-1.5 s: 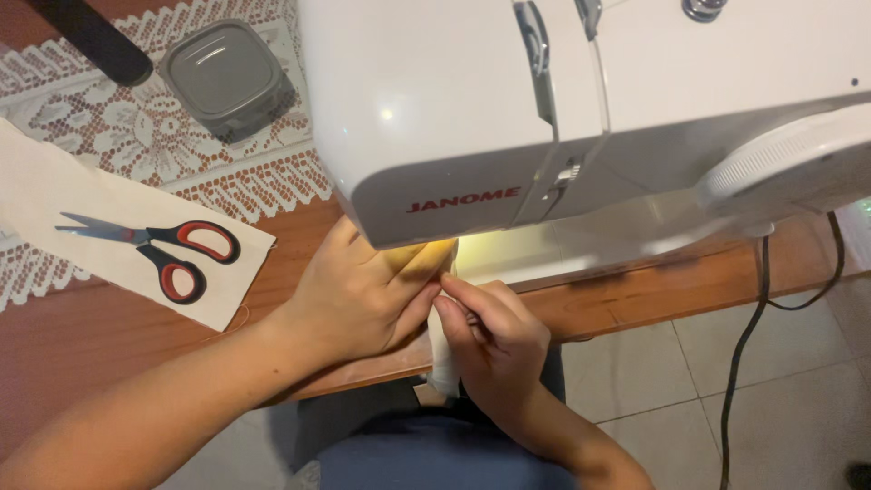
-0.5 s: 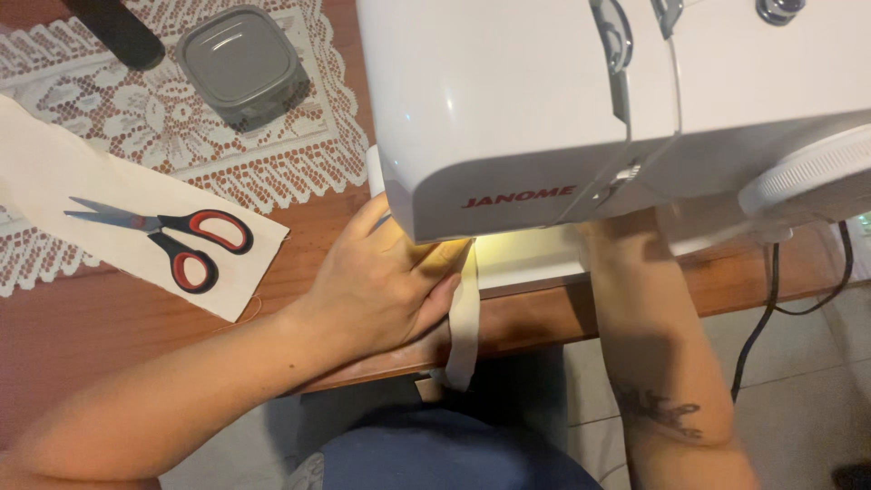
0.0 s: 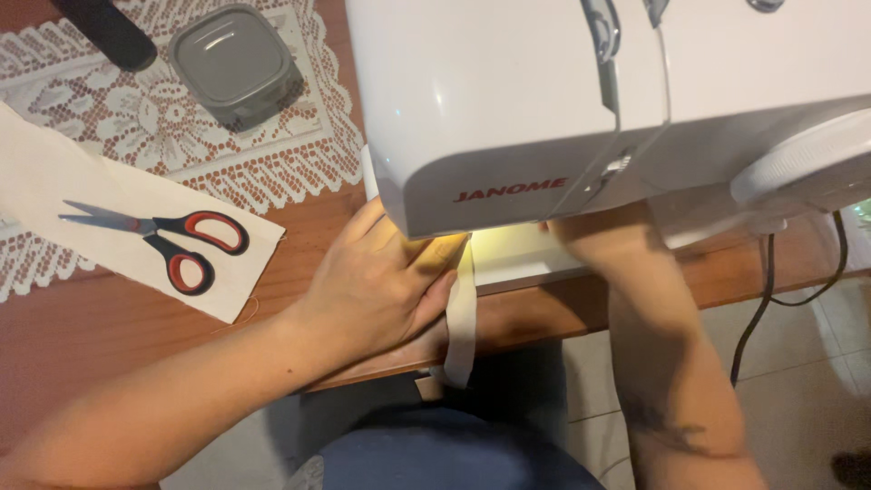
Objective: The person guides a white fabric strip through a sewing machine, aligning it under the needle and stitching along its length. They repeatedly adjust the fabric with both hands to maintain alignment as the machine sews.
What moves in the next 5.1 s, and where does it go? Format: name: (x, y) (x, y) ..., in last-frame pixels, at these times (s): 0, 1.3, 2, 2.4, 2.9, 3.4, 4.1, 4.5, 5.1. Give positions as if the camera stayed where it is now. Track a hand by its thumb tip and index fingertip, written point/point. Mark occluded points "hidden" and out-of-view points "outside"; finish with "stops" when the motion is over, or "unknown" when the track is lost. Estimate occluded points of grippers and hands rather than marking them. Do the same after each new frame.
left hand: (454, 267)/(467, 233) (457, 267)/(471, 236) (453, 265)/(470, 234) (456, 267)/(471, 236) (463, 273)/(477, 241) (430, 325)/(443, 313) (460, 343)/(490, 315) (459, 357)/(492, 333) (464, 363)/(495, 338)
right hand: (773, 158)/(761, 159) outside (750, 251)/(773, 223) (755, 248)/(739, 247) (766, 252)/(773, 223) (475, 327)/(490, 305) (460, 371)/(468, 358) (461, 389)/(464, 383) (464, 387)/(467, 389)

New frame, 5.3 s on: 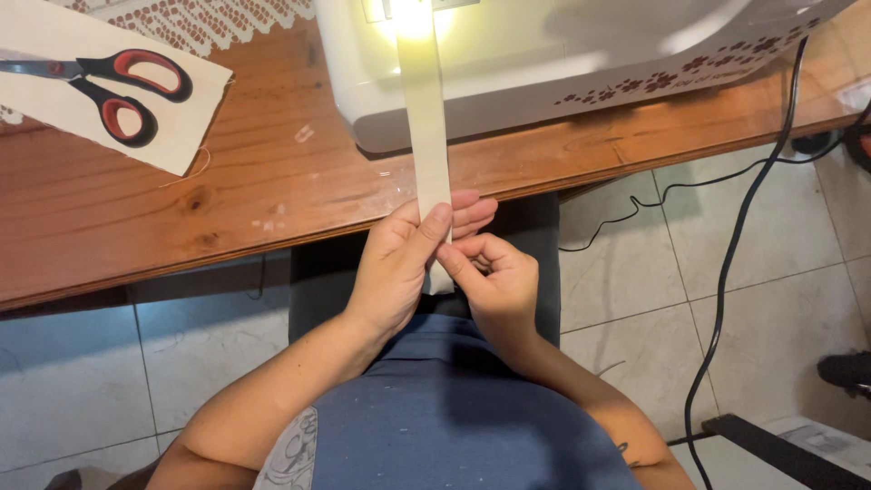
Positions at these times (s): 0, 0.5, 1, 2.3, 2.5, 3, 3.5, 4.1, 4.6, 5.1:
white fabric strip: (430, 147) (428, 140) (427, 127) (441, 132) (441, 132) (439, 126) (439, 128) (440, 126) stops
left hand: (446, 203)/(474, 191) (455, 215)/(477, 218) (459, 234)/(455, 246) (459, 138)/(449, 51) (459, 135)/(449, 46) (459, 129)/(447, 31) (465, 144)/(445, 30) (464, 142)/(445, 26) (469, 148)/(448, 39) (464, 142)/(445, 24)
right hand: (443, 248)/(445, 255) (438, 133)/(442, 128) (440, 148)/(440, 148) (446, 169)/(447, 177) (447, 168)/(450, 175) (450, 163)/(451, 172) (451, 160)/(453, 167) (451, 158)/(453, 163) (451, 155)/(453, 160) (454, 149)/(454, 156)

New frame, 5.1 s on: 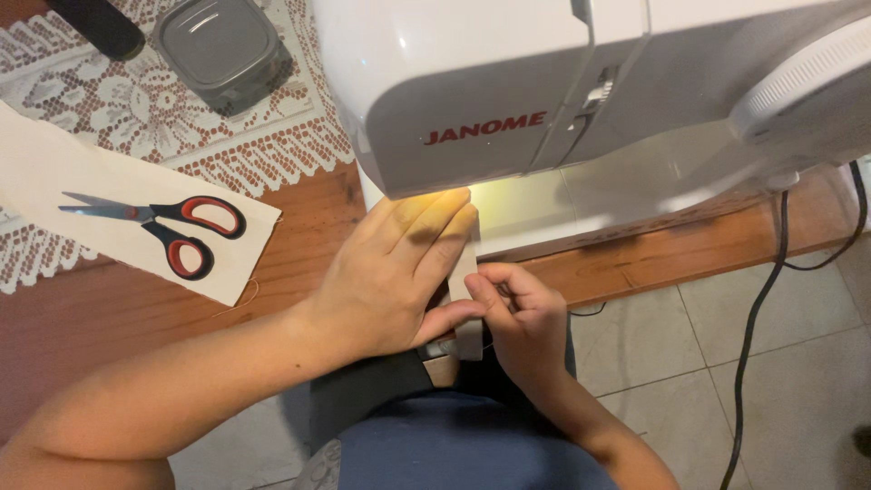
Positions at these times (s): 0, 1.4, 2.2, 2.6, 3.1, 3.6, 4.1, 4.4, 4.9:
white fabric strip: (464, 268) (461, 267) (460, 256) (458, 259) (453, 257) stops
left hand: (488, 305)/(471, 211) (480, 299)/(468, 206) (472, 275)/(441, 208) (447, 267)/(434, 254) (462, 299)/(491, 279) (453, 306)/(489, 291) (465, 314)/(496, 295) (473, 316)/(502, 300) (477, 326)/(507, 315)
right hand: (475, 281)/(475, 284) (473, 278)/(473, 284) (475, 278)/(473, 281) (474, 291)/(478, 284) (462, 326)/(480, 317) (457, 343)/(463, 344) (460, 367)/(467, 369) (451, 383)/(461, 377) (458, 390)/(470, 396)

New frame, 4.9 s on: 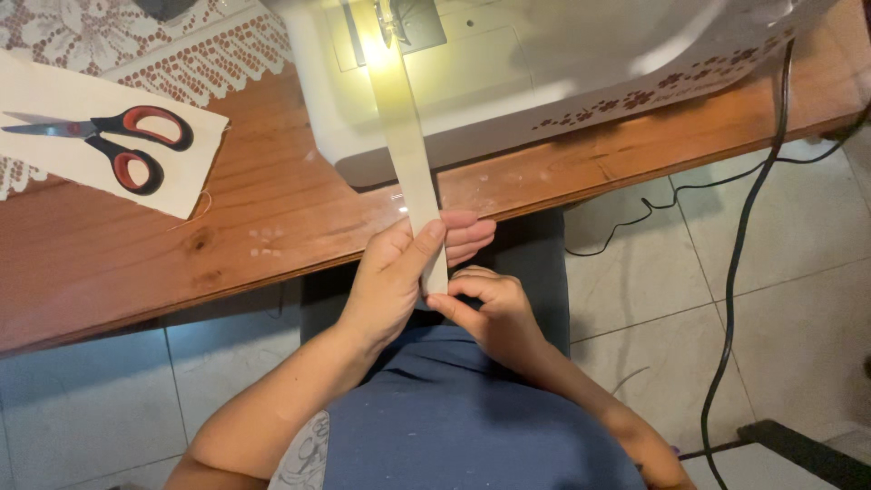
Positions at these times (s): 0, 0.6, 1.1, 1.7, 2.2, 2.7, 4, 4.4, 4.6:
left hand: (437, 219)/(473, 212) (445, 266)/(444, 290) (427, 183)/(411, 111) (432, 193)/(414, 94) (445, 194)/(410, 86) (442, 185)/(407, 71) (441, 191)/(412, 81) (439, 184)/(407, 72) (439, 180)/(404, 66)
right hand: (428, 298)/(442, 303) (419, 196)/(428, 201) (424, 221)/(432, 234) (427, 204)/(433, 221) (432, 201)/(435, 215) (432, 193)/(431, 206) (431, 182)/(430, 195) stops

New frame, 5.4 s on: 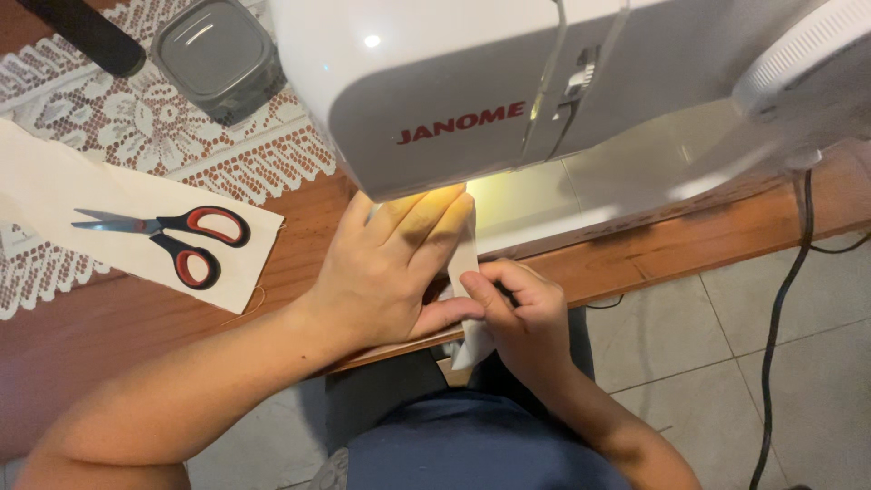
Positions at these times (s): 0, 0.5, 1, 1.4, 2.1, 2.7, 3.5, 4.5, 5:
white fabric strip: (464, 261) (462, 255) (463, 245) (451, 214) (468, 260) (456, 265) (454, 258) (457, 259) (447, 256)
left hand: (488, 307)/(467, 201) (413, 155)/(408, 119) (387, 52)/(376, 70) outside (309, 171)/(278, 220) (473, 306)/(493, 346) (453, 307)/(486, 315) (466, 319)/(485, 312) (455, 316)/(474, 301)
right hand: (470, 278)/(471, 294) (472, 272)/(474, 293) (473, 271)/(472, 284) (482, 269)/(480, 283) (482, 316)/(499, 299) (476, 295)/(483, 277) (503, 399)/(497, 404) (582, 328)/(580, 325) outside/(481, 481)

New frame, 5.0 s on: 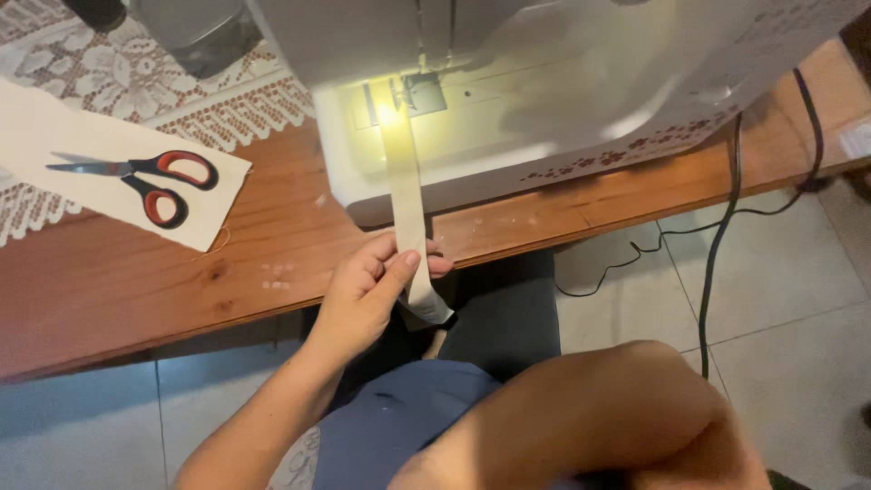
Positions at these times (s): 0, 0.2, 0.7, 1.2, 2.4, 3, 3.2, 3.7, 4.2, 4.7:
white fabric strip: (406, 197) (401, 200) (401, 198) (402, 208) (402, 213) (407, 219) (408, 214) (408, 210) (416, 229) (413, 221)
left hand: (411, 253)/(432, 244) (408, 255)/(431, 250) (392, 258)/(422, 235) (369, 281)/(427, 252) (420, 285)/(459, 273) (445, 295)/(480, 299) (447, 298)/(483, 305) (454, 326)/(459, 339) (412, 230)/(408, 169) (429, 229)/(413, 158)
right hand: (466, 468)/(452, 449) outside/(343, 447) (408, 281)/(430, 265) (412, 309)/(409, 308) (416, 320)/(420, 332) (423, 220)/(418, 211) (407, 217)/(407, 222) (429, 289)/(429, 282) (438, 302)/(437, 313) (430, 292)/(439, 300)

